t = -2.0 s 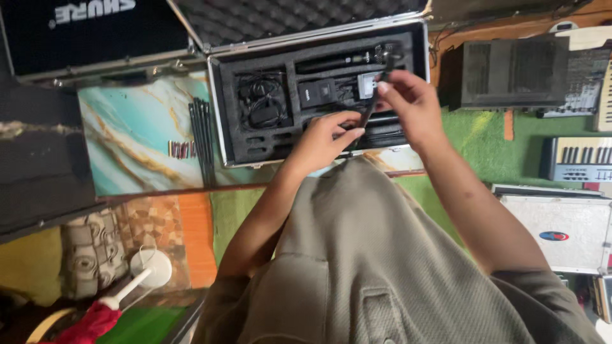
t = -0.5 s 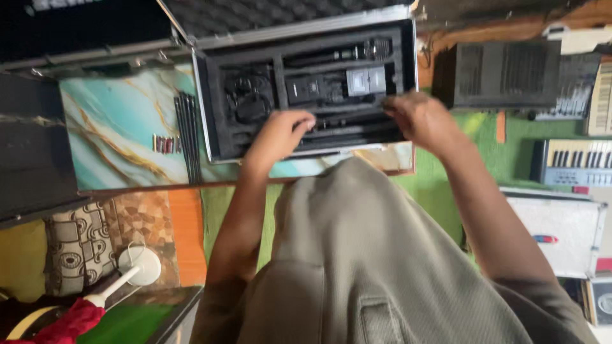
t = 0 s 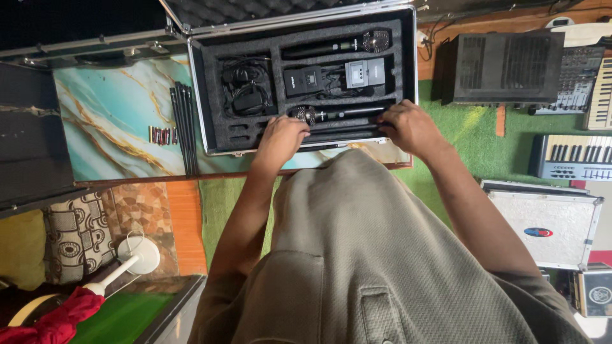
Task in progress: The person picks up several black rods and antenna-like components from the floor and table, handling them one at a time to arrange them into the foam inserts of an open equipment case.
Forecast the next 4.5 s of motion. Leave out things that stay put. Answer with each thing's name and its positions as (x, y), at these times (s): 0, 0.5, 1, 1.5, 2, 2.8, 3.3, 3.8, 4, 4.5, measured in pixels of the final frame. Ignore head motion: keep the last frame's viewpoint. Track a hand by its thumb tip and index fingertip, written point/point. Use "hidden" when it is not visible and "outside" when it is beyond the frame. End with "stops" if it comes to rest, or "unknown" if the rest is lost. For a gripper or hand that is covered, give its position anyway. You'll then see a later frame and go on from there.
left hand: (307, 133)/(307, 132) (306, 132)/(305, 131) (308, 128)/(304, 131) (324, 125)/(314, 89) (294, 139)/(270, 103) (105, 240)/(72, 231) (25, 273)/(3, 263) (31, 236)/(21, 230) (40, 211)/(31, 205) (98, 159)/(95, 159)
right hand: (382, 130)/(382, 121) (385, 128)/(379, 123) (381, 125)/(375, 121) (396, 112)/(402, 82) (384, 114)/(378, 89) (190, 164)/(178, 150) (102, 204)/(94, 190) (100, 177)/(97, 167) (96, 155)/(93, 145) (121, 120)/(124, 115)

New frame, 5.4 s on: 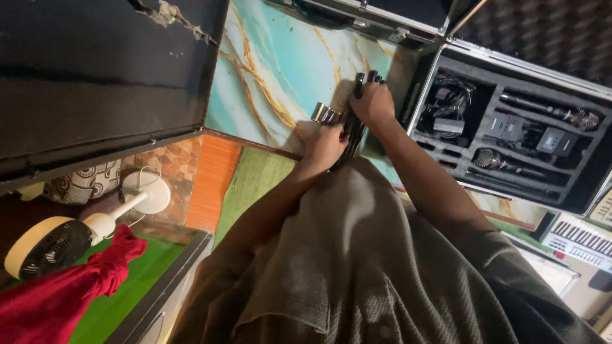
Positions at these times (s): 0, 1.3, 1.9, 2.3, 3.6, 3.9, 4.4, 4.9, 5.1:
black rod antenna: (350, 120) (413, 120) (469, 167) (560, 212) (594, 218) (591, 201) (581, 186) (552, 191) (538, 187)
left hand: (348, 137)/(341, 135) (364, 141)/(365, 131) (424, 172)/(420, 163) (518, 206)/(517, 200) (574, 212)/(575, 206) (578, 190)/(579, 184) (566, 179)/(571, 173) (532, 188)/(528, 183) (518, 183)/(513, 180)
right hand: (351, 97)/(360, 99) (455, 112)/(474, 100) (536, 177)/(537, 172) outside outside outside outside (600, 208)/(603, 201) (588, 205)/(591, 200)

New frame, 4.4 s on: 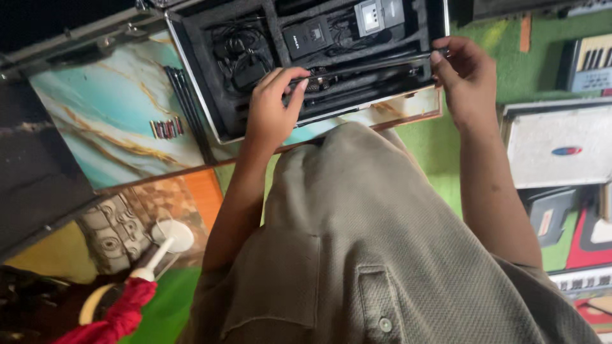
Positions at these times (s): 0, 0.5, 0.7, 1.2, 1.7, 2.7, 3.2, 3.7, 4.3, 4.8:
black rod antenna: (370, 66) (370, 81) (367, 82) stops
left hand: (304, 84)/(305, 75) (324, 99)/(318, 96) (323, 97)/(319, 96) (320, 103)/(317, 100) (312, 86)/(310, 71) (247, 239)/(190, 222) (155, 321)/(105, 327) (118, 340)/(87, 340) (102, 257)/(92, 252) (124, 163)/(121, 157)
right hand: (433, 57)/(435, 46) (427, 71)/(428, 60) (425, 72)/(427, 64) (427, 69)/(428, 67) (431, 58)/(427, 43) (356, 109)/(339, 89) (201, 209)/(182, 197) (165, 239)/(148, 227) (151, 180)/(142, 167) (152, 142)/(156, 129)

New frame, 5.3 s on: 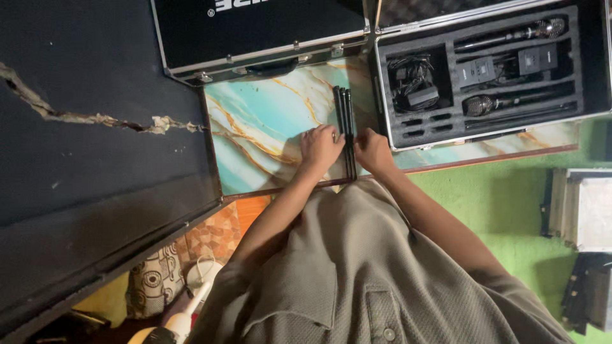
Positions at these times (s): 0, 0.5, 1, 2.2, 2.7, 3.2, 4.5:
black rod antenna: (351, 134) (352, 131) (348, 120) (410, 146) (543, 185) outside (582, 103)
left hand: (343, 135)/(334, 137) (346, 134)/(340, 133) (358, 121)/(352, 125) (345, 121)/(353, 114) (493, 155)/(497, 139) (571, 178)/(575, 160) (541, 101)/(536, 91)
right hand: (356, 141)/(360, 137) (350, 140)/(360, 141) (350, 141)/(361, 137) (482, 169)/(474, 162) outside/(611, 207) outside outside

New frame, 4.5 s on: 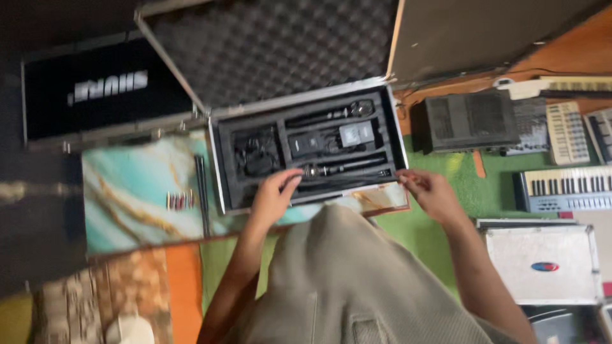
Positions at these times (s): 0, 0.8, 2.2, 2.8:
left hand: (299, 179)/(299, 170) (309, 190)/(307, 183) (309, 189)/(309, 187) (290, 192)/(289, 173)
right hand: (402, 182)/(398, 175) (393, 177)/(390, 171) (383, 179)/(385, 177) (417, 153)/(407, 144)

